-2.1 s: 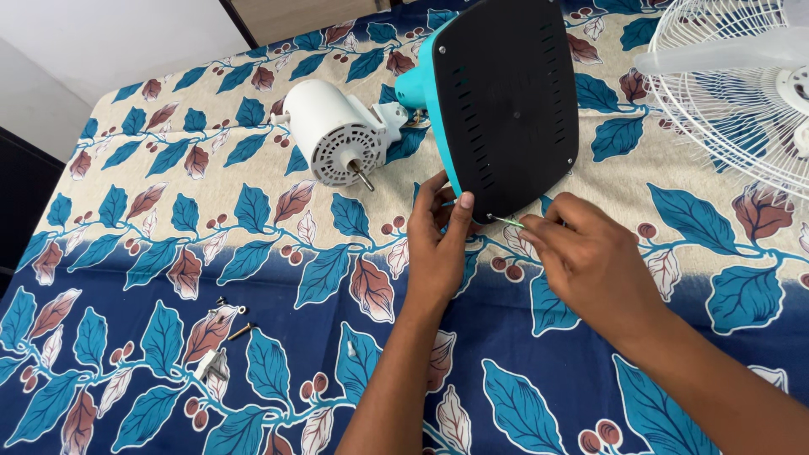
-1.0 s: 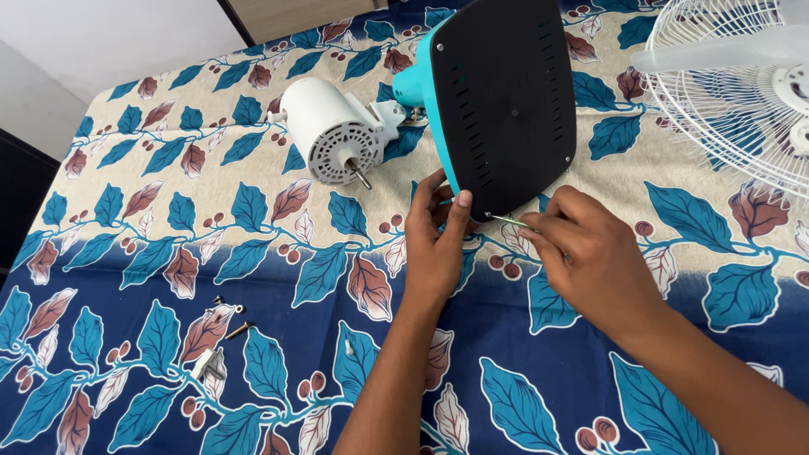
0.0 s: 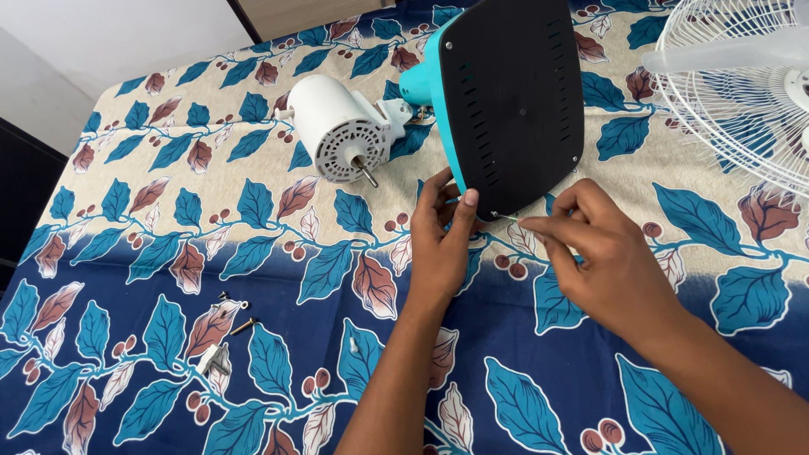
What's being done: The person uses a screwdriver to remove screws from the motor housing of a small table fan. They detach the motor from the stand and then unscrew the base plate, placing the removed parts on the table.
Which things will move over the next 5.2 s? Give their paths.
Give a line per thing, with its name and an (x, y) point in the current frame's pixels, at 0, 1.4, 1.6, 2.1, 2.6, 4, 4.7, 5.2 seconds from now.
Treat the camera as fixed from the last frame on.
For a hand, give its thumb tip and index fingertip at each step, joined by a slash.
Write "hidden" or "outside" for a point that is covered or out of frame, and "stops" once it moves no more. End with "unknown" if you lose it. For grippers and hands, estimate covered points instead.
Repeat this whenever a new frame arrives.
green-handled screwdriver: (521, 221) (537, 230) (525, 225) (553, 227) (555, 230) (533, 228) (542, 232) (541, 231)
left hand: (473, 192)/(462, 167) (473, 192)/(462, 168) (474, 192)/(463, 167) (497, 210)/(453, 173) (503, 226)/(492, 205) stops
right hand: (536, 239)/(522, 222) (531, 246)/(527, 218) (536, 239)/(530, 221) (541, 234)/(538, 213) (539, 236)/(538, 219) (539, 236)/(534, 222) (534, 237)/(532, 226) (529, 241)/(528, 222)

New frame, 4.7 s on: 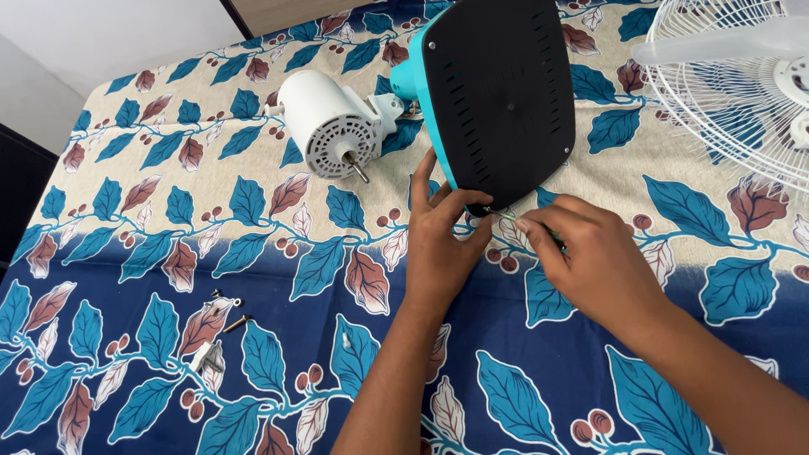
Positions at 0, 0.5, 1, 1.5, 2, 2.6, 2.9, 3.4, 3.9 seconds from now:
green-handled screwdriver: (533, 226) (533, 226) (514, 217) (529, 224) (528, 222) (512, 217) (537, 223) (541, 219) (550, 213)
left hand: (489, 219)/(487, 197) (491, 218)/(487, 198) (488, 220)/(487, 198) (491, 219)/(486, 198) (490, 220)/(485, 197) (487, 219)/(484, 199) (486, 214)/(484, 202) (487, 211)/(481, 204) (493, 218)/(481, 171)
right hand: (526, 231)/(524, 221) (521, 235)/(520, 216) (524, 231)/(514, 212) (524, 229)/(521, 216) (519, 236)/(518, 214) (523, 231)/(515, 213) (522, 230)/(521, 211) (528, 227)/(525, 207) (531, 221)/(530, 204)

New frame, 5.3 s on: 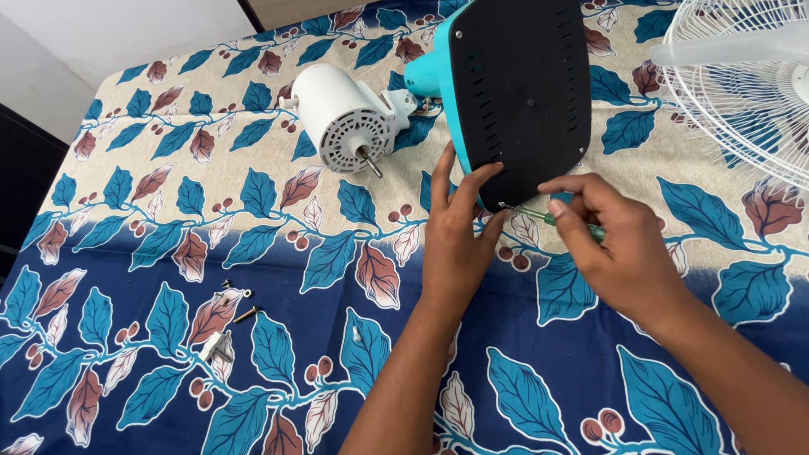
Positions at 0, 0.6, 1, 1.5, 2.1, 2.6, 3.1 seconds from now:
green-handled screwdriver: (554, 220) (560, 205) (555, 207) (554, 193) (548, 196) (553, 191) (560, 190)
right hand: (552, 210)/(544, 195) (557, 214)/(570, 186) (545, 222)/(555, 185) (577, 204)/(586, 166) (570, 204)/(575, 175) (577, 192)/(580, 162) (588, 180)/(589, 159)

